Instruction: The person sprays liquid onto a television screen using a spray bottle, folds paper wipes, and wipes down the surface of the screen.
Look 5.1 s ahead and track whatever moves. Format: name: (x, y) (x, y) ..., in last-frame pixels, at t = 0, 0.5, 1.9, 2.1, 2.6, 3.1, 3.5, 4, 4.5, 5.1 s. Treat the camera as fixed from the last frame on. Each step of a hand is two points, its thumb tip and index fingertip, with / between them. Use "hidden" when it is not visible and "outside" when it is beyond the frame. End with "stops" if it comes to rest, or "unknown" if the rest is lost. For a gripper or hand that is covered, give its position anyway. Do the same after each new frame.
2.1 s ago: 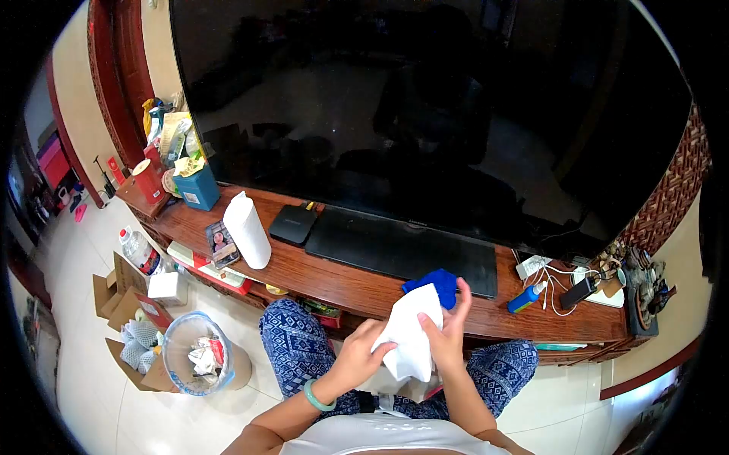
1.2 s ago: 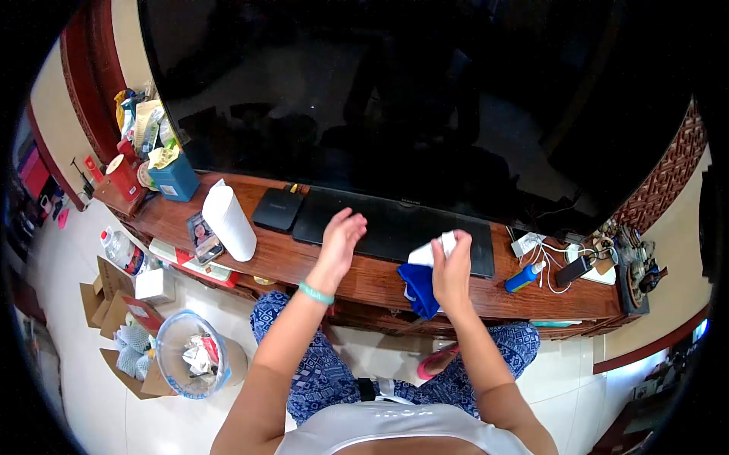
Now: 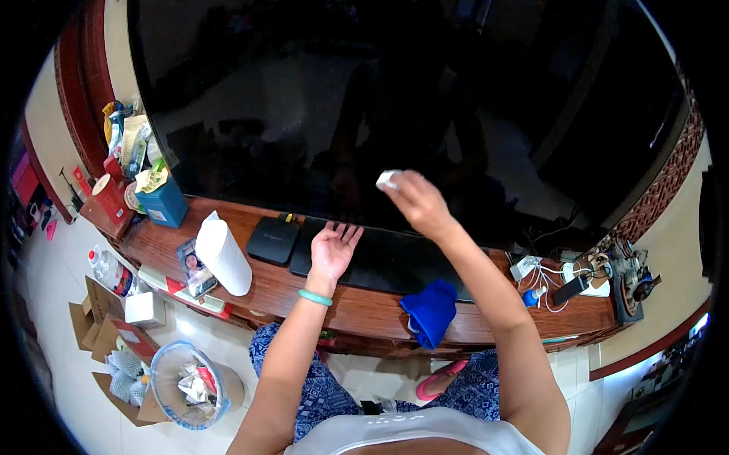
folded white paper wipe: (388, 180) (397, 154) (317, 172) (287, 90) (267, 96) (269, 29) (266, 41) (268, 86) (280, 83) (266, 62)
left hand: (336, 228)/(338, 213) (336, 229)/(337, 214) (310, 219)/(306, 204) (312, 221)/(310, 205) stops
right hand: (395, 187)/(388, 173) (402, 168)/(398, 152) (316, 181)/(305, 172) (291, 108)/(283, 98) (280, 101)/(271, 91) (270, 55)/(261, 43) (269, 59)/(260, 47) (282, 93)/(267, 78) (287, 90)/(271, 75) (279, 68)/(258, 54)

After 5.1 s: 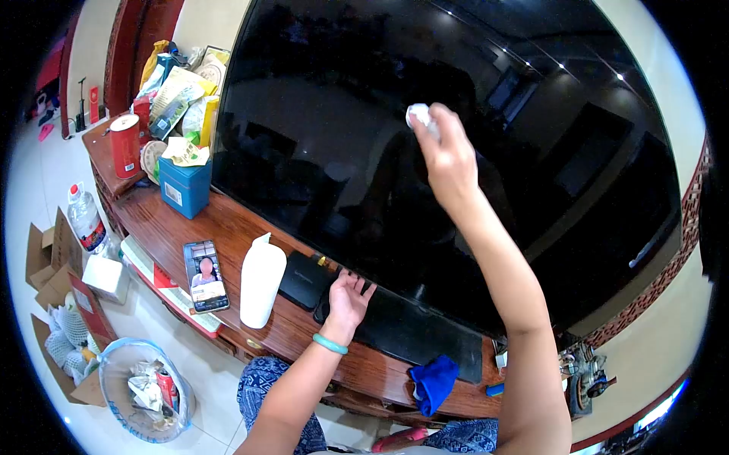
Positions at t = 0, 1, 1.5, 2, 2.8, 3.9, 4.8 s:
folded white paper wipe: (420, 117) (403, 266) (336, 194) (376, 273) (355, 263) (391, 276) (528, 203)
left hand: (355, 275)/(352, 261) (350, 272)/(351, 263) (330, 271)/(345, 263) (330, 275)/(346, 263) (334, 278)/(351, 265) (330, 271)/(344, 259) (331, 271)/(344, 259)
right hand: (426, 130)/(421, 107) (398, 279)/(388, 267) (336, 211)/(330, 196) (373, 285)/(370, 273) (351, 276)/(349, 263) (389, 291)/(389, 277) (512, 212)/(521, 205)

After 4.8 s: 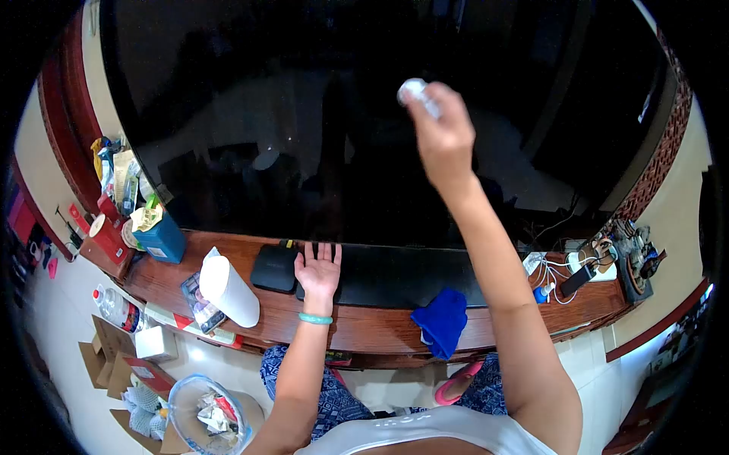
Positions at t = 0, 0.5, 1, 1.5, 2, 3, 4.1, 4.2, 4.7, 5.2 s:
folded white paper wipe: (417, 96) (412, 78) (378, 143) (416, 87) (344, 65) (227, 79) (350, 358) (327, 378) (280, 439) (275, 414)
left hand: (298, 249)/(308, 232) (297, 248)/(307, 235) (297, 248)/(308, 236) (297, 248)/(308, 233) (297, 247)/(309, 235) (301, 247)/(312, 232) (310, 342)/(335, 314) (294, 371)/(310, 339) (269, 434)/(259, 427) (272, 402)/(269, 388)
right hand: (403, 115)/(405, 102) (394, 99)/(399, 85) (380, 146)/(372, 129) (401, 104)/(401, 85) (342, 94)/(330, 77) (229, 89)/(224, 80) (361, 344)/(341, 318) (335, 365)/(313, 343) (276, 428)/(268, 416) (275, 406)/(275, 394)

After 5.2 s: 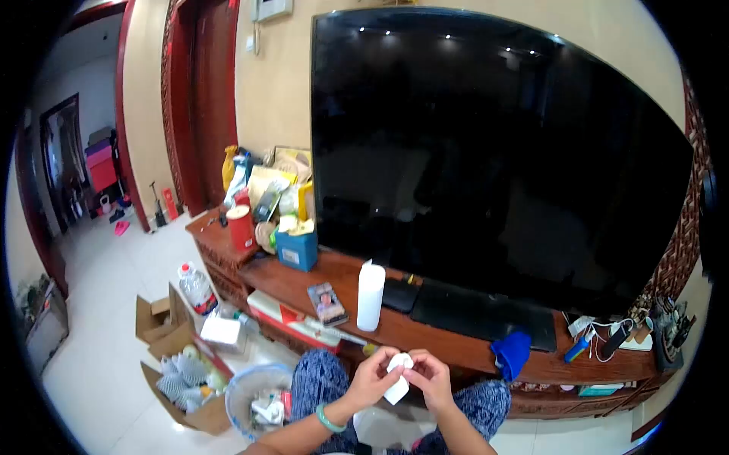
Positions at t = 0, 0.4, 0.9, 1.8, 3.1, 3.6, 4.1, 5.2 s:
folded white paper wipe: (398, 377) (434, 276) (365, 29) (345, 16) (314, 65) (381, 17) (326, 33) (320, 50)
left hand: (402, 364)/(402, 354) (355, 239)/(349, 223) (305, 118)/(317, 120) (308, 117)/(323, 130) stops
right hand: (402, 368)/(405, 358) (433, 262)/(440, 254) (358, 25)/(360, 20) (344, 17)/(343, 14) (318, 58)/(312, 59) (378, 14)/(374, 11) (331, 29)/(331, 30) (324, 46)/(316, 48)

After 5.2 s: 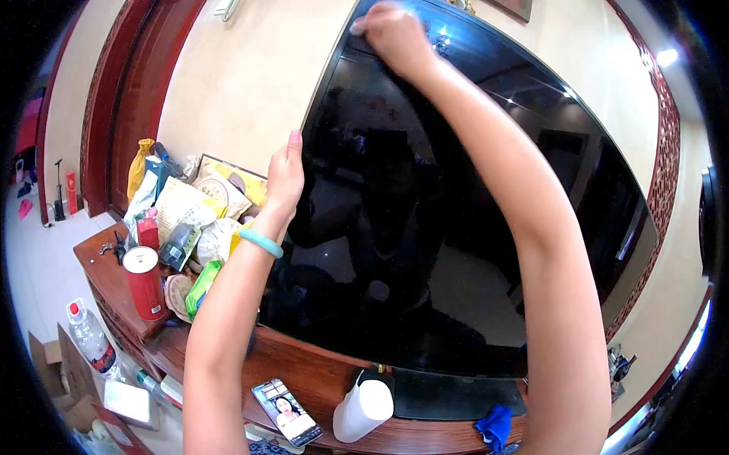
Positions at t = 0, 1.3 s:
folded white paper wipe: (358, 28) (550, 87)
right hand: (368, 25)/(355, 23) (552, 81)/(546, 73)

